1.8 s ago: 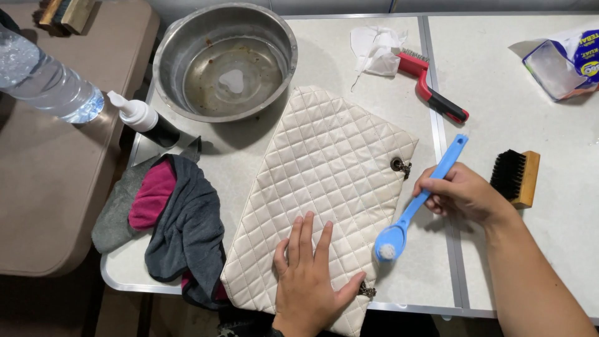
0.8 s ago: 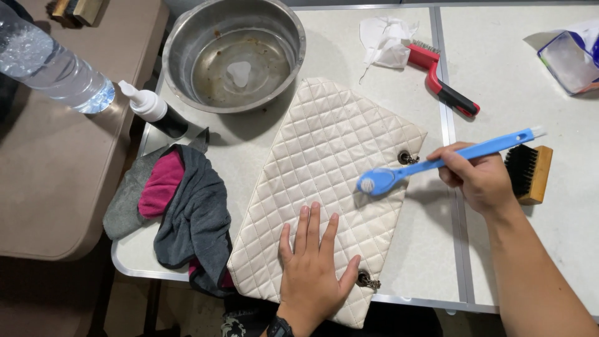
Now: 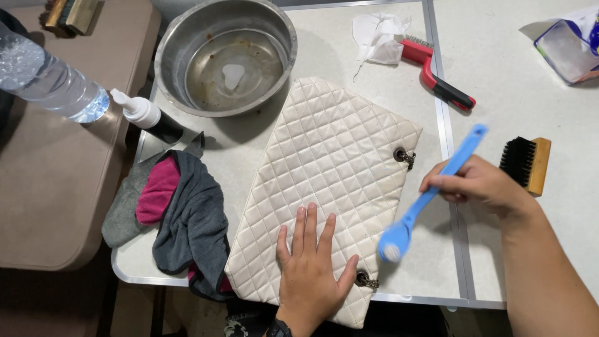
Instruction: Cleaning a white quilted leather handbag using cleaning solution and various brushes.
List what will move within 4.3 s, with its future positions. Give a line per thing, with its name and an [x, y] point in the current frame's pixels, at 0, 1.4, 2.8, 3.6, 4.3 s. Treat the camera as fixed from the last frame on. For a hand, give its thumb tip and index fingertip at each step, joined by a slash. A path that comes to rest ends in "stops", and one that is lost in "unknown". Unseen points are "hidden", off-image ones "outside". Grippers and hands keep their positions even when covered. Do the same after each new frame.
blue long-handled brush: [431, 192] [483, 133] [465, 148] [476, 141] [462, 144]
right hand: [436, 169]/[426, 178] [486, 118]/[470, 125] [460, 140]/[446, 151] [474, 130]/[460, 143] [448, 141]/[437, 151]

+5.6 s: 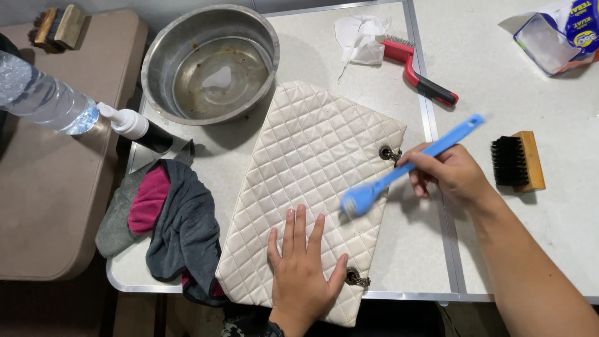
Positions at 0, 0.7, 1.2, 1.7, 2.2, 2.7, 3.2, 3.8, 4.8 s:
blue long-handled brush: [410, 166] [383, 205] stops
wooden block brush with black bristles: [519, 162] [519, 162] [400, 169] [357, 225] [354, 242] [359, 205] [369, 151] [363, 149] [370, 235]
left hand: [345, 256]/[322, 216] [345, 254]/[320, 215] [346, 254]/[321, 215] [351, 254]/[313, 211] [356, 258]/[314, 211] stops
right hand: [409, 163]/[402, 176] [524, 145]/[544, 141] [402, 192]/[406, 151] [363, 232]/[356, 202] [358, 248]/[353, 220] [365, 217]/[368, 194] [374, 166]/[380, 144] [361, 155]/[380, 134] [371, 269]/[348, 203]

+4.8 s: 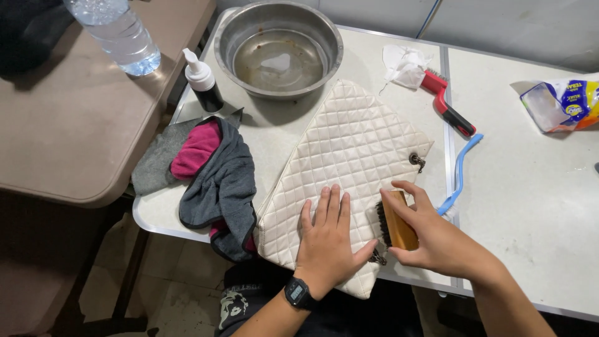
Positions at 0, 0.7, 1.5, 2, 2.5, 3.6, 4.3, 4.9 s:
wooden block brush with black bristles: [397, 220] [415, 176] [422, 171] [399, 219] [397, 185] [451, 129] [402, 161] [390, 207]
left hand: [377, 241]/[347, 194] [379, 242]/[346, 193] [377, 241]/[346, 194] [377, 242]/[347, 195] [378, 241]/[347, 194] [378, 240]/[348, 194] [332, 318]/[342, 324] [253, 261]/[238, 258]
right hand: [389, 252]/[379, 192] [398, 207]/[414, 153] [400, 205]/[419, 154] [397, 244]/[392, 193] [391, 212]/[394, 164] [418, 146]/[446, 110] [392, 171]/[412, 128] [381, 230]/[387, 181]

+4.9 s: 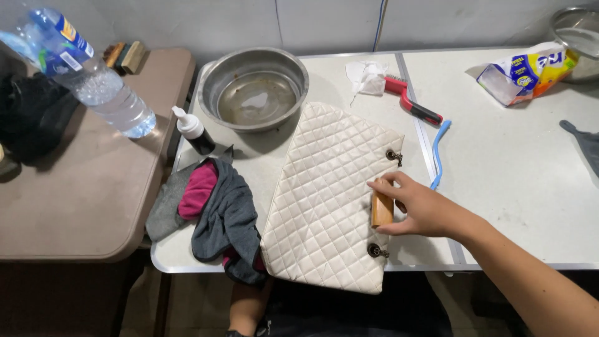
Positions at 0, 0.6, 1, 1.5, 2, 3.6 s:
wooden block brush with black bristles: [381, 205] [392, 171] [382, 171] [391, 162] [389, 188] [381, 216]
left hand: [271, 287]/[257, 287] [262, 297]/[251, 307] [268, 283]/[260, 298] [263, 295]/[257, 293] [273, 288]/[254, 305] [271, 314]/outside
right hand: [377, 227]/[373, 182] [381, 198]/[391, 155] [372, 199]/[375, 155] [380, 194]/[385, 152] [381, 214]/[379, 169] [384, 244]/[367, 199]

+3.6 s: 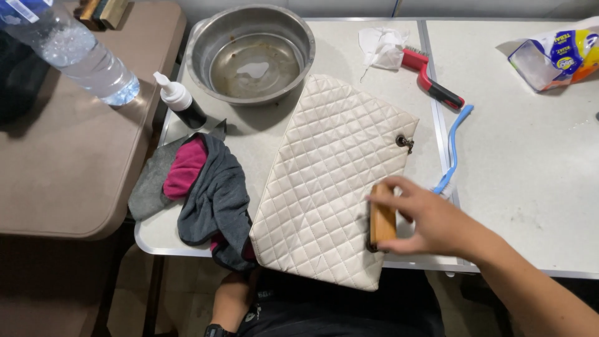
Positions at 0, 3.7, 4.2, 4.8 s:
wooden block brush with black bristles: [382, 217] [387, 203] [386, 230] [395, 183]
left hand: [260, 305]/[251, 326] [236, 333]/[221, 323] [294, 334]/[259, 302] outside/[254, 305]
right hand: [383, 248]/[368, 197] [382, 240]/[374, 191] [391, 268]/[368, 215] [386, 222]/[388, 169]

